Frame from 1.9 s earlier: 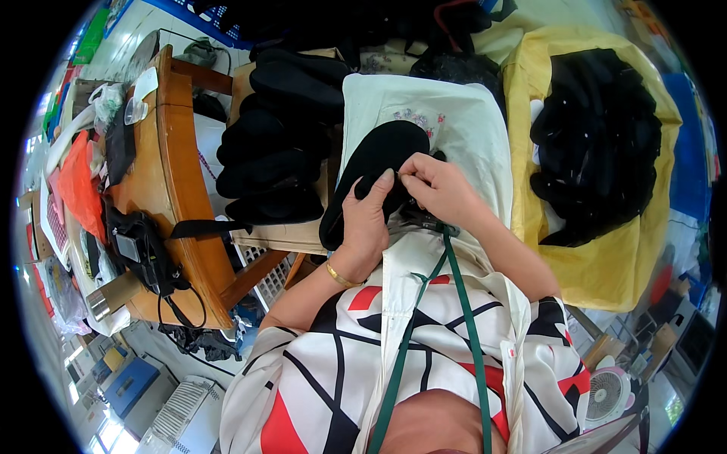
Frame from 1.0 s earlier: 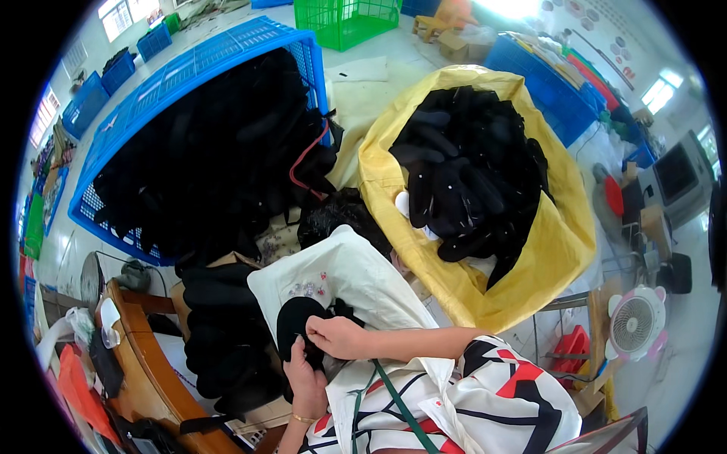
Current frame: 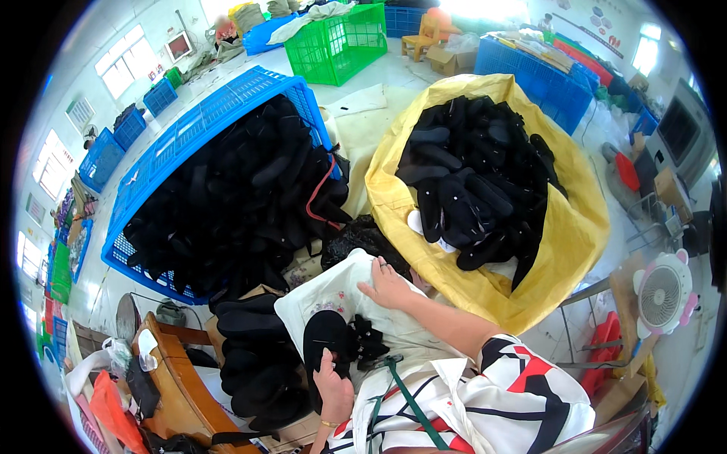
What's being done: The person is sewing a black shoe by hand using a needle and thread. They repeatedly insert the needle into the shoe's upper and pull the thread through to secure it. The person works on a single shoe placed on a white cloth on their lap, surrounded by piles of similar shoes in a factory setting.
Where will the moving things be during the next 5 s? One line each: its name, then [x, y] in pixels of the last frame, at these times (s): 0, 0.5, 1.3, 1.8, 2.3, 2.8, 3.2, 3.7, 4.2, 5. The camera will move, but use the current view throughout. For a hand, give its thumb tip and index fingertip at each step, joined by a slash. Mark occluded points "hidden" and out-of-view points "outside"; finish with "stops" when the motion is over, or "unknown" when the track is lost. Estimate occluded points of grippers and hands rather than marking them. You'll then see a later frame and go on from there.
black cloth shoe: [324, 346] [330, 345] [314, 347] [350, 334] [354, 333] [354, 330] [353, 330] [357, 327] [352, 325] [351, 324]
needle with black thread: [348, 305] [332, 336] hidden hidden [395, 310] [411, 310] [412, 312] [404, 307] [373, 341] [373, 341]
left hand: [324, 352]/[328, 348] [338, 344]/[335, 338] [354, 351]/[345, 353] [363, 357]/[356, 349] [359, 353]/[352, 345] [369, 352]/[360, 347] [369, 352]/[361, 349] [360, 345]/[363, 343] stops
right hand: [359, 287]/[378, 261] [353, 322]/[351, 307] [349, 330]/[354, 330] [371, 307]/[375, 317] [409, 277]/[410, 285] [426, 278]/[430, 284] [432, 277]/[432, 281] [417, 287]/[411, 288] [385, 342]/[380, 340] [385, 342]/[380, 341]

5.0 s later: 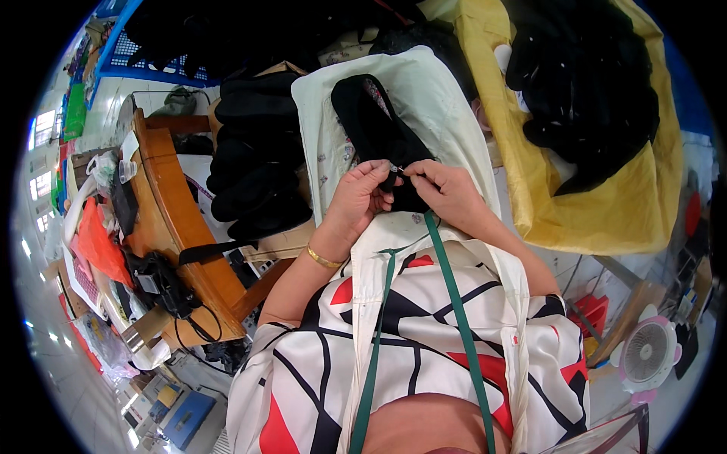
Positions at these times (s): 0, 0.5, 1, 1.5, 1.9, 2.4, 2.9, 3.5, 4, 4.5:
black cloth shoe: [382, 137] [382, 137] [382, 136] [383, 136] [381, 135] [377, 149] [373, 147] stops
needle with black thread: [401, 170] [411, 176] [414, 179] [406, 159] [391, 157] [371, 182] [372, 185] [420, 168] [388, 173] [383, 191]
left hand: [385, 164]/[390, 166] [402, 176]/[401, 170] [406, 180]/[407, 177] [403, 182]/[405, 179] [380, 175]/[382, 171] [377, 188]/[379, 183] [383, 193]/[384, 182] [369, 210]/[370, 200] [372, 210]/[376, 198] [375, 213]/[377, 201]
right hand: [417, 179]/[411, 174] [418, 180]/[415, 181] [413, 182]/[414, 176] [409, 158]/[408, 153] [397, 158]/[396, 156] [380, 185]/[384, 183] [379, 185]/[385, 188] [434, 131]/[433, 146] [404, 172]/[402, 177] [399, 192]/[394, 188]

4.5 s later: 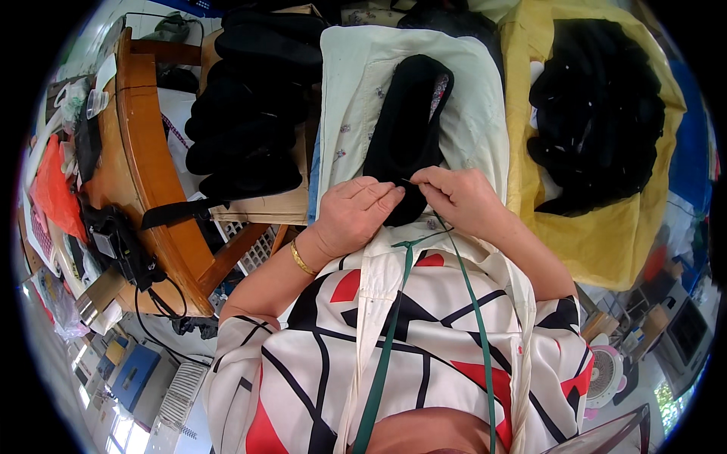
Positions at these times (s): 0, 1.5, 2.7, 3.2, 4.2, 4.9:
needle with black thread: [408, 182] [384, 167] [449, 104] [409, 174] [411, 135] [404, 138]
left hand: [391, 203]/[401, 193] [390, 201]/[398, 194] [398, 186]/[396, 178] [395, 180]/[394, 172] [404, 188]/[395, 179] [400, 187]/[389, 176]
right hand: [427, 188]/[420, 181] [394, 170]/[399, 165] [458, 85]/[454, 92] [404, 189]/[415, 174] [410, 141]/[416, 150] [403, 144]/[410, 148]

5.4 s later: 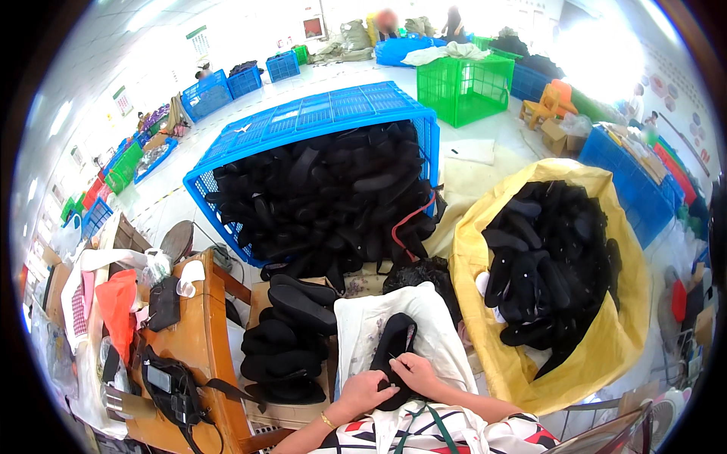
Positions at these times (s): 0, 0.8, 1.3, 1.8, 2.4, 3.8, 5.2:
needle with black thread: [393, 358] [392, 356] [421, 342] [402, 344] [394, 383] [390, 385] [373, 357]
left hand: [397, 389]/[384, 384] [391, 387]/[382, 382] [385, 387]/[383, 381] [383, 386]/[382, 379] [385, 388]/[382, 382] stops
right hand: [393, 363]/[398, 366] [394, 361]/[399, 364] [429, 329]/[423, 331] [406, 349]/[404, 352] [405, 386]/[402, 383] [394, 388]/[396, 383] [370, 357]/[377, 366]

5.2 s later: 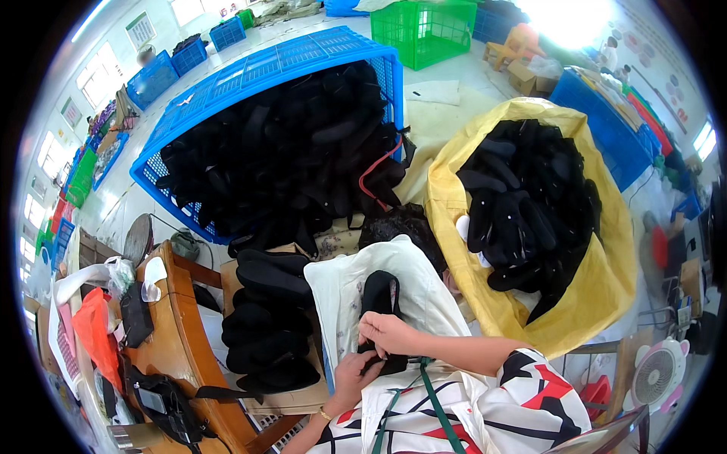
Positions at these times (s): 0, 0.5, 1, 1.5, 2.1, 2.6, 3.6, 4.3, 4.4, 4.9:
black cloth shoe: [383, 312] [382, 330] [380, 324] [360, 313] [367, 329] [371, 328] [372, 331] [371, 323] [368, 321] [362, 334]
needle with black thread: [361, 329] [358, 303] [379, 279] [397, 287] [388, 296] [370, 287] [381, 305] [351, 343] [349, 344] [355, 311]
left hand: [381, 366]/[378, 358] [377, 362]/[376, 356] [377, 361]/[362, 358] [339, 348]/[324, 341] [340, 290]/[344, 285] [347, 297]/[336, 313] [371, 310]/[338, 307] [360, 308]/[333, 317] [358, 309]/[333, 316] [338, 313]/[330, 323]
right hand: [358, 330]/[367, 339] [357, 287]/[360, 298] [383, 273]/[384, 282] [404, 292]/[399, 283] [395, 300]/[397, 291] [370, 283]/[373, 283] [388, 291]/[383, 291] [358, 339]/[356, 337] [358, 342]/[356, 341] [360, 324]/[358, 330]

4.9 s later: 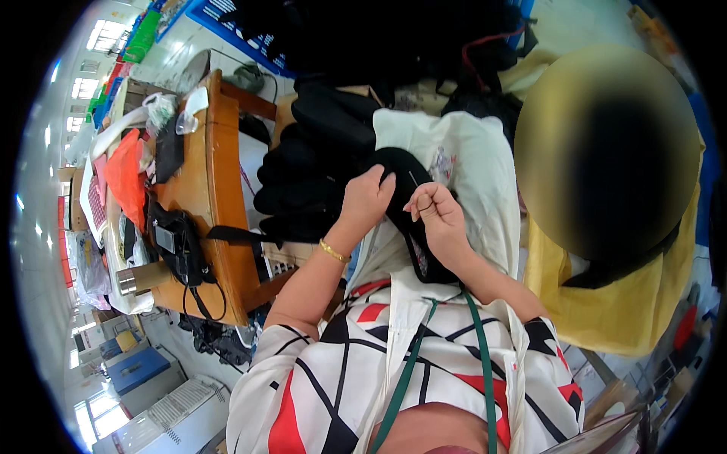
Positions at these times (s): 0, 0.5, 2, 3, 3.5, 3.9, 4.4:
black cloth shoe: [411, 210] [420, 215] [419, 217] [420, 218] [418, 218] [422, 219] [423, 226]
needle with black thread: [415, 182] [443, 189] [404, 186] [403, 188] [399, 185] [393, 176] [411, 169]
right hand: [415, 200]/[409, 207] [443, 199]/[440, 189] [416, 191]/[416, 189] [414, 190]/[414, 190] [406, 180]/[411, 176] [401, 177]/[406, 177] [389, 178]/[396, 177]

